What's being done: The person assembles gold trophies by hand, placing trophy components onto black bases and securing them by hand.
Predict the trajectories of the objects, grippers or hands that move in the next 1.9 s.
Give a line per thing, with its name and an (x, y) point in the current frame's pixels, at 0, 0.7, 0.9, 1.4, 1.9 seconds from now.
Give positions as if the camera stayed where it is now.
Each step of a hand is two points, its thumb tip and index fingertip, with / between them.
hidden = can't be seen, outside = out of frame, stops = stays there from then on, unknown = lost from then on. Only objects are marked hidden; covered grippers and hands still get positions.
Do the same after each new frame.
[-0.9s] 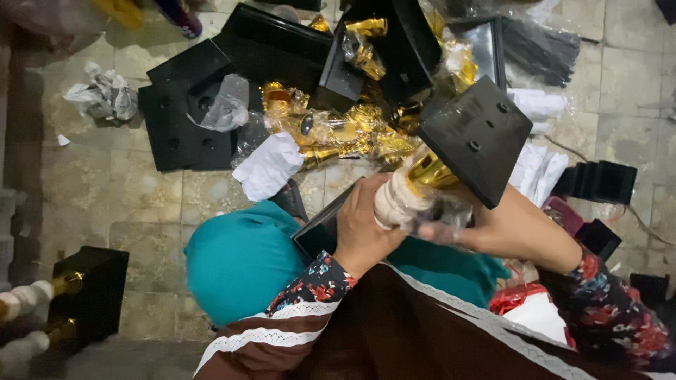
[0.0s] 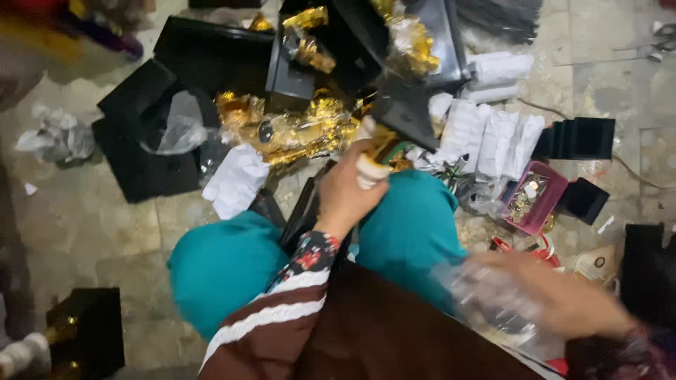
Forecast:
two-pillar trophy assembly with black base and top plate: (364, 169) (288, 162) (328, 174) (325, 199) (319, 176)
clear plastic wrapper: (491, 301) (439, 113) hidden hidden hidden
left hand: (388, 180)/(372, 146) (302, 178)/(269, 142) (322, 209)/(303, 154) (313, 257)/(304, 194) (299, 216)/(286, 153)
right hand: (519, 315)/(463, 298) (434, 133)/(438, 89) (391, 167)/(380, 108) (390, 192)/(377, 114) (385, 165)/(367, 126)

